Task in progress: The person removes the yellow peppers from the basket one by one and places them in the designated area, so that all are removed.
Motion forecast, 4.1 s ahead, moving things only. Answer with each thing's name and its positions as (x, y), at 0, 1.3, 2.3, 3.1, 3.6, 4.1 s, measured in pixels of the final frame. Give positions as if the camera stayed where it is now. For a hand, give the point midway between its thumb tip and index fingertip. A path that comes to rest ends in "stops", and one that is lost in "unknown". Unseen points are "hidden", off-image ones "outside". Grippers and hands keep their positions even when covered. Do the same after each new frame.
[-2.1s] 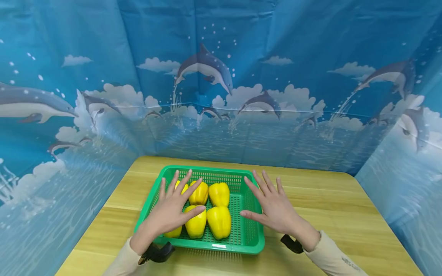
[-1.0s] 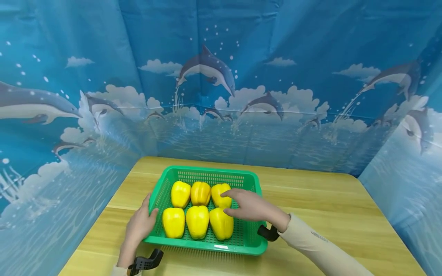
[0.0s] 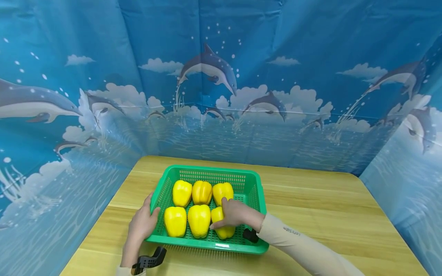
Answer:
yellow bell pepper: (223, 222) (224, 223) (229, 202) (237, 198) (253, 188) (279, 187)
right hand: (224, 214) (226, 217) (233, 196) (239, 191) (257, 179) (287, 176)

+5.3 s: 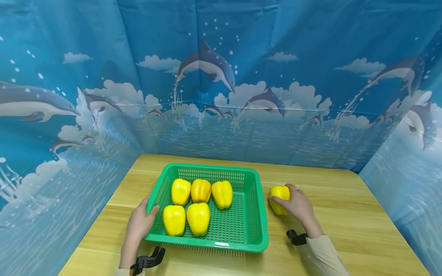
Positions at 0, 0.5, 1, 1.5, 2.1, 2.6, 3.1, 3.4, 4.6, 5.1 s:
right hand: (285, 191) (285, 192) (285, 193) (285, 192) (285, 192) (285, 193) (288, 187) (281, 177) (232, 182) (230, 186)

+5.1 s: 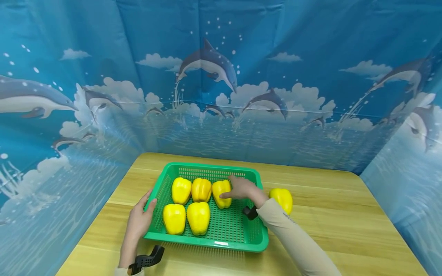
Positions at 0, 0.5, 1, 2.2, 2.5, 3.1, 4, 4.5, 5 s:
yellow bell pepper: (222, 193) (221, 194) (221, 194) (221, 194) (221, 195) (221, 194) (228, 186) (240, 177) (265, 175)
right hand: (231, 186) (228, 187) (227, 185) (226, 185) (226, 185) (226, 184) (234, 178) (247, 170) (273, 168)

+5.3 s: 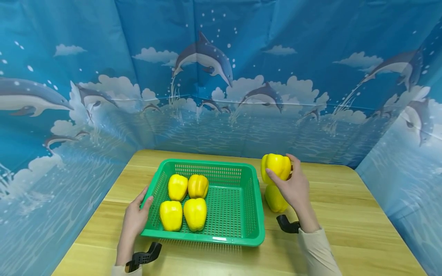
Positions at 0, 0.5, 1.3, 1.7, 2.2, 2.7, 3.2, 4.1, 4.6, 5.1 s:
yellow bell pepper: (276, 169) (291, 174) (308, 186) (304, 192) (301, 196) stops
right hand: (284, 162) (301, 167) (317, 181) (314, 186) (311, 189) stops

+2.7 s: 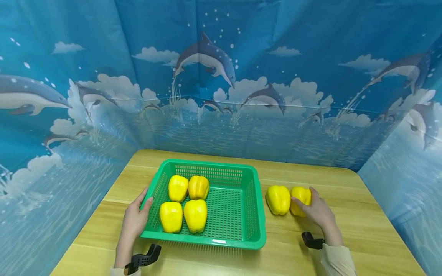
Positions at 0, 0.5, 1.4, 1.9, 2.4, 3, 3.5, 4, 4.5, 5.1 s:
right hand: (310, 193) (309, 193) (309, 192) (309, 192) (310, 193) (310, 193) (304, 186) (271, 185) (237, 192) (208, 200)

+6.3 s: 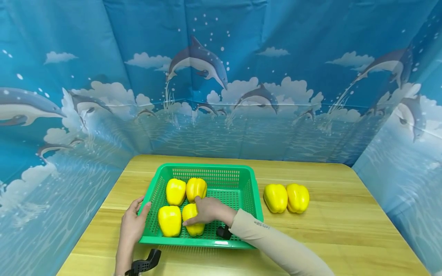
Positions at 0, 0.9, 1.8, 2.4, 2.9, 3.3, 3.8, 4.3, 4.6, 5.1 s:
yellow bell pepper: (193, 219) (193, 219) (197, 215) (199, 210) (203, 202) (207, 196) (218, 191) (234, 187) (245, 185) (267, 181)
right hand: (197, 213) (197, 212) (199, 210) (202, 203) (206, 195) (211, 189) (222, 184) (239, 179) (251, 178) (274, 174)

